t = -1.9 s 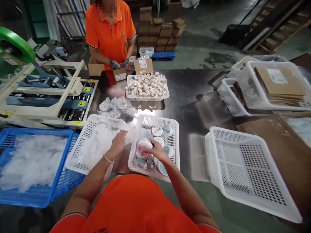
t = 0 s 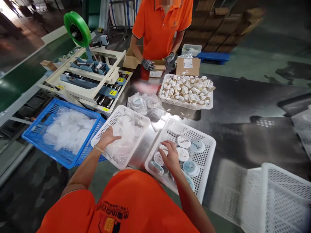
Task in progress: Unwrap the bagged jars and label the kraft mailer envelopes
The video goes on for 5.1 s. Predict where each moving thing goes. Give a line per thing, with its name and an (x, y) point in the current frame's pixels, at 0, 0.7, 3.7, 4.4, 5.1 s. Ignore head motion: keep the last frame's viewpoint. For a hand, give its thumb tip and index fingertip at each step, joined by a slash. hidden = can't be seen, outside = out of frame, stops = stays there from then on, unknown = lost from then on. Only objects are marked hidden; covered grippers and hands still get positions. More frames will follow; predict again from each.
clear plastic bag: (118, 139) (131, 141) hidden hidden hidden
clear plastic bag: hidden hidden hidden (118, 126) (156, 148)
left hand: (118, 134)/(113, 131) (136, 123)/(128, 127) unknown
right hand: (160, 147)/(160, 144) (142, 145)/(145, 138) (179, 150)/(180, 146) (153, 139)/(152, 136) (167, 146)/(167, 148)

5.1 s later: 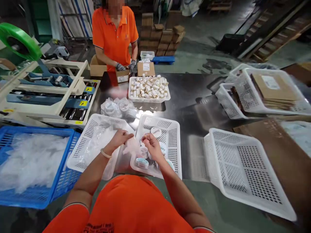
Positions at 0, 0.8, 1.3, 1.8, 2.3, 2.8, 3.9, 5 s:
clear plastic bag: (133, 144) (130, 138) (131, 135) (138, 133) (131, 117) hidden hidden hidden
stack of round jars: hidden (158, 146) (152, 132) (141, 135) (131, 122) hidden hidden hidden
clear plastic bag: hidden hidden hidden hidden hidden hidden (114, 137) (135, 132)
left hand: (136, 134)/(125, 139) (123, 138)/(127, 139) (127, 140)/(129, 138) (131, 139)/(136, 131) (128, 119)/(134, 108) unknown
right hand: (142, 139)/(143, 141) (156, 142)/(159, 142) (150, 128)/(156, 128) (141, 138)/(144, 129) (150, 132)/(149, 126) (162, 146)/(164, 143) (115, 131)/(118, 131) (149, 131)/(149, 135)

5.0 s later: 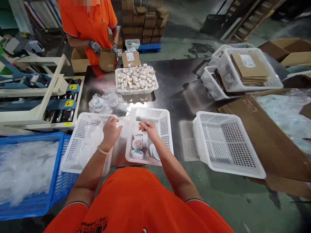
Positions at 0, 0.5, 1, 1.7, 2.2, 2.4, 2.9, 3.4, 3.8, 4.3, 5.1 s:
clear plastic bag: (126, 126) (121, 128) (119, 121) (129, 123) (110, 98) (106, 86) hidden hidden hidden hidden hidden
stack of round jars: hidden hidden (139, 132) (130, 125) (112, 101) (109, 86) hidden hidden hidden hidden hidden
clear plastic bag: hidden hidden hidden hidden hidden hidden hidden (98, 140) (103, 142) (129, 129) (130, 131)
left hand: (119, 127)/(121, 122) (112, 134)/(117, 128) (112, 127)/(116, 122) (125, 131)/(128, 117) (102, 90)/(103, 78) (102, 84)/(99, 74) (101, 103)/(102, 100) (95, 136)/(93, 134) (106, 157)/(99, 141) (108, 137)/(109, 135) (123, 131)/(126, 133)

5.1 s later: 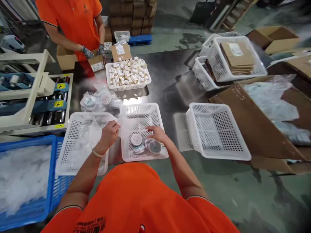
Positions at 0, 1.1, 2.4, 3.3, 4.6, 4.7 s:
clear plastic bag: (125, 128) (117, 125) (100, 91) hidden hidden hidden
stack of round jars: (137, 139) hidden (105, 97) hidden hidden hidden
clear plastic bag: hidden hidden hidden (93, 140) (116, 137) (115, 136)
left hand: (118, 128)/(121, 130) (111, 128)/(116, 126) (91, 83)/(90, 75) (98, 144)/(93, 142) (114, 129)/(119, 123) (114, 129)/(118, 125)

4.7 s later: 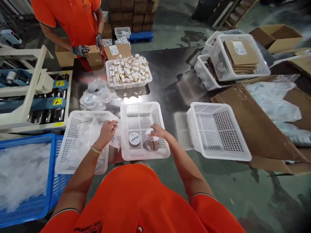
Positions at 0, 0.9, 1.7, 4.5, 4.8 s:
clear plastic bag: (115, 136) (119, 127) (112, 130) (122, 130) (122, 135)
stack of round jars: (151, 135) (125, 145) (129, 139) (136, 138) (138, 132)
left hand: (113, 129)/(118, 124) (115, 121)/(116, 122) (100, 127)/(107, 122) (122, 132)/(116, 132) (117, 132)/(119, 133)
right hand: (149, 137)/(150, 133) (125, 155)/(125, 143) (129, 145)/(125, 135) (140, 134)/(134, 132) (139, 129)/(137, 126)

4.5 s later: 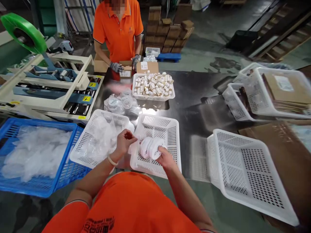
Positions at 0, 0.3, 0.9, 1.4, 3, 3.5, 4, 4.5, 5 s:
clear plastic bag: (138, 137) (136, 142) (139, 136) (140, 131) (119, 91) hidden hidden hidden hidden
stack of round jars: (151, 148) (153, 143) (155, 137) (152, 141) (126, 103) hidden hidden hidden hidden
clear plastic bag: hidden hidden hidden hidden hidden hidden (135, 131) (148, 141) (131, 134)
left hand: (138, 139)/(132, 137) (132, 138)/(134, 139) (129, 139)/(136, 135) (131, 140)/(138, 133) (121, 96)/(122, 93) unknown
right hand: (157, 145)/(150, 142) (155, 141)/(153, 137) (162, 132)/(154, 132) (148, 147)/(155, 138) (162, 148)/(163, 145) (145, 143)/(144, 140) (145, 131)/(138, 137) (152, 141)/(155, 144) (154, 150)/(157, 141)

